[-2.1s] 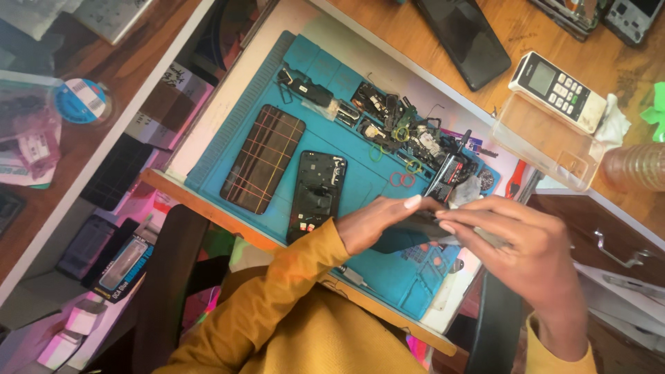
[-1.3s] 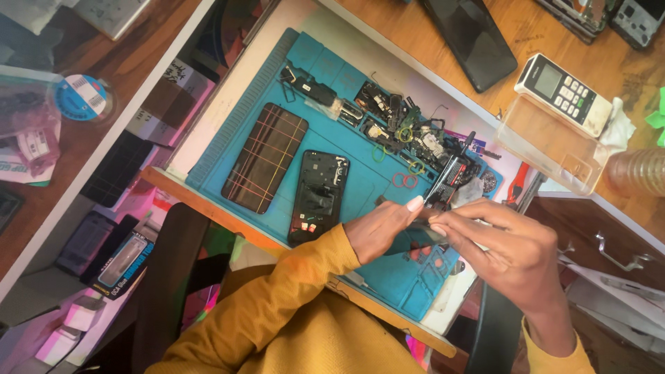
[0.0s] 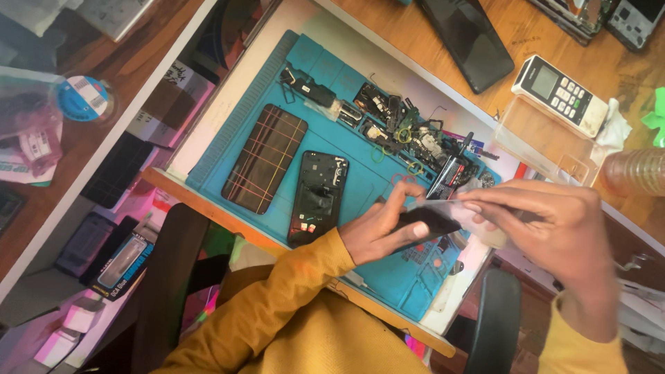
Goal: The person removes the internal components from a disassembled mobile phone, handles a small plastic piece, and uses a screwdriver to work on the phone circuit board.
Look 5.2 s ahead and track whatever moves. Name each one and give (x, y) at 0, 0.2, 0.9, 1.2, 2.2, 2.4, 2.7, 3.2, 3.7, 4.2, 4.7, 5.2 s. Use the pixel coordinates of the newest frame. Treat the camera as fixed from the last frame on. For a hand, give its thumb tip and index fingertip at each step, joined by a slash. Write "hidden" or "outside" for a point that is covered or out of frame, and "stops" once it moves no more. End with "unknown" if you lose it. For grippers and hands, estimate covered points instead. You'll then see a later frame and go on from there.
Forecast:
opened smartphone with exposed circuit board: (420, 229) (421, 227) (406, 235) (405, 239) (421, 238) (426, 240) (437, 239) (426, 231) (417, 211) (423, 222) (421, 224) (419, 226)
clear plastic sheet: (462, 216) (463, 214) (463, 229) (466, 241) (480, 213) (476, 201) (463, 189) (466, 198) (445, 200) (439, 219) (434, 227) (434, 230)
left hand: (424, 224)/(419, 198) (420, 220)/(418, 198) (382, 215)/(401, 203) (371, 224)/(395, 212) (401, 217)/(401, 206) (411, 216)/(398, 204) (408, 206)/(402, 209) (407, 205)/(396, 198) (392, 212)/(395, 201) (380, 223)/(395, 212) (382, 233)/(385, 225) (382, 237)/(376, 232)
right hand: (479, 206)/(471, 189) (481, 202)/(472, 190) (470, 240)/(479, 221) (459, 248)/(462, 235) (410, 280)/(395, 220) (418, 276)/(394, 229) (435, 269)/(404, 238) (404, 249)/(399, 209) (451, 238)/(452, 200) (449, 223)/(456, 217) (453, 230)/(449, 223) (442, 231)/(442, 224)

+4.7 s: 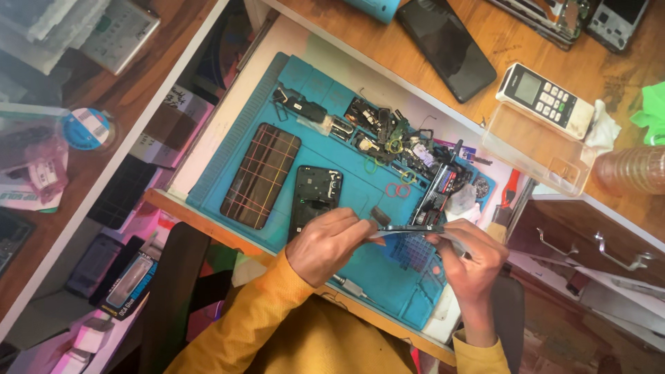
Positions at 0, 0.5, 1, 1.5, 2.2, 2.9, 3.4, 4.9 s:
opened smartphone with exposed circuit board: (408, 231) (408, 233) (407, 225) (408, 234) (401, 243) (407, 251) (411, 261) (399, 254)
clear plastic sheet: (421, 233) (422, 236) (413, 227) (420, 238) (415, 244) hidden hidden (416, 202)
left hand: (369, 241)/(371, 233) (371, 244)/(364, 240) (365, 244)/(361, 242) (368, 247)/(361, 242) (355, 247)/(360, 243) (389, 293)/(408, 219) (403, 331)/(442, 236) (423, 267)/(428, 274)
right hand: (442, 236)/(437, 228) (431, 236)/(432, 230) (429, 236)/(427, 228) (454, 234)/(443, 223) (440, 244)/(423, 229) (437, 244)/(426, 233) (434, 230)/(436, 221) (468, 275)/(529, 234)

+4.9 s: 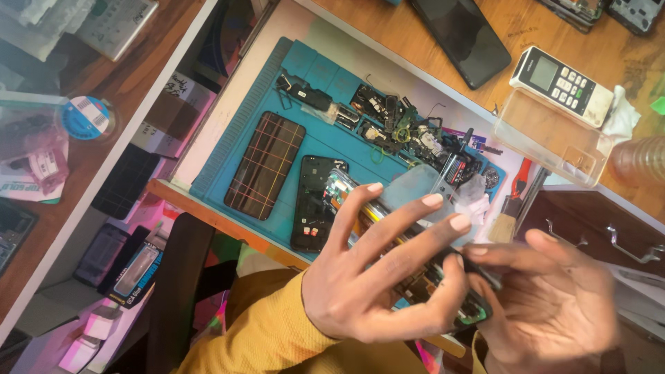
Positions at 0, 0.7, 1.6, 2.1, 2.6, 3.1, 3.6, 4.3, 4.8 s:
opened smartphone with exposed circuit board: (410, 252) (414, 264) (359, 195) (367, 193) (371, 194) (352, 195) (417, 189) (441, 193) (477, 187)
clear plastic sheet: (431, 199) (448, 196) (375, 255) (379, 248) (388, 254) (362, 269) (459, 210) (368, 160) (379, 235)
left hand: (438, 268)/(445, 276) (427, 344)/(416, 209) (387, 220)/(380, 156) (394, 220)/(386, 158) (391, 226)/(384, 163) (353, 200)/(369, 146) (391, 178)/(391, 145) (322, 129)/(324, 113) (406, 223)/(402, 198)
right hand: (481, 273)/(547, 231) (432, 213)/(416, 185) (381, 258)/(398, 178) (386, 244)/(405, 170) (394, 247)/(416, 167) (372, 268)/(401, 181) (459, 215)/(411, 181) (515, 212)/(438, 180) (524, 207)/(485, 163)

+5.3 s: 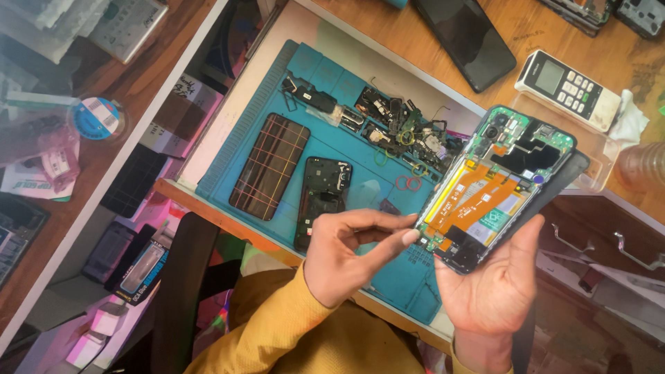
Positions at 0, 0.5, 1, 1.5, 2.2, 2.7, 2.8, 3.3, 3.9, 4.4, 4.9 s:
opened smartphone with exposed circuit board: (497, 189) (480, 195) (471, 202) (445, 195) (345, 183) (355, 187) (350, 185) stops
small black plastic piece: (391, 209) (391, 209) (391, 209) (391, 209) (391, 209) (360, 223) (354, 222) (351, 223) (351, 229) (353, 231) hidden
left hand: (408, 240)/(411, 221) (439, 278)/(411, 183) (429, 281)/(413, 189) (403, 235)/(390, 174) (317, 153)/(371, 150) (326, 156)/(376, 154) (326, 155)/(374, 154) (320, 154)/(363, 156) (332, 160)/(353, 127) (333, 157)/(356, 131) (326, 154)/(352, 130)
right hand: (544, 223)/(504, 184) (515, 249)/(475, 182) (493, 245)/(470, 171) (479, 211)/(450, 186) (414, 212)/(417, 201) (371, 236)/(373, 213) (365, 231)/(370, 216) (366, 235)/(362, 214) (382, 232)/(363, 220) (377, 228)/(367, 220) (355, 242)/(346, 231)

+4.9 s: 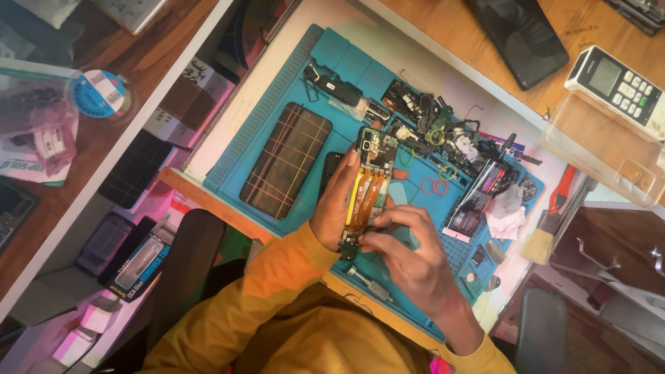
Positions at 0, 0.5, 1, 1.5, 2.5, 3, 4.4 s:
opened smartphone with exposed circuit board: (368, 188) (368, 188) (370, 190) (373, 192) (360, 187) (344, 175) (345, 170)
small black plastic piece: hidden hidden hidden hidden (417, 205) hidden (448, 214)
left hand: (348, 150)/(375, 125) (351, 155)/(375, 126) (354, 156)/(377, 128) (362, 160)/(385, 131) (335, 148)/(384, 143) (334, 164)/(361, 132) (341, 163)/(366, 128)
right hand: (374, 247)/(366, 235) (377, 241)/(368, 231) (373, 243)/(366, 232) (366, 249)/(365, 236) (416, 217)/(426, 198) (483, 240)/(491, 235) (461, 218)/(460, 206)

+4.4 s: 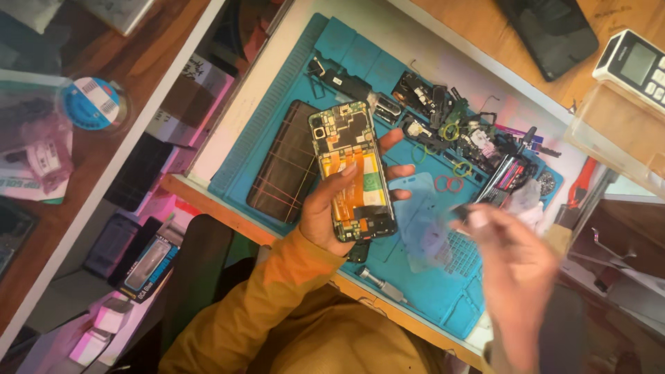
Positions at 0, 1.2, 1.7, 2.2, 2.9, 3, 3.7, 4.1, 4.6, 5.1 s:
opened smartphone with exposed circuit board: (352, 171) (348, 169) (346, 168) (349, 172) (357, 174) (357, 173) (355, 174) (362, 177) (366, 180) (370, 184)
small black plastic piece: (460, 213) (390, 214) (394, 217) (393, 216) (399, 220) (402, 221) (398, 221) (397, 222) (397, 227) (404, 233)
left hand: (348, 165)/(373, 125) (368, 175)/(374, 136) (367, 172)/(375, 135) (372, 177)/(377, 132) (374, 179)/(385, 136) (373, 176)/(382, 133) (375, 180)/(383, 133) (379, 185)/(386, 139) (382, 192)/(386, 140) (384, 195)/(393, 147)
right hand: (475, 217)/(473, 204) (398, 226)/(399, 214) (404, 232)/(410, 222) (403, 226)/(408, 214) (409, 228)/(408, 212) (413, 230)/(413, 214) (409, 233)/(413, 214) (413, 232)/(413, 217) (414, 241)/(415, 225) (419, 239)/(412, 222)

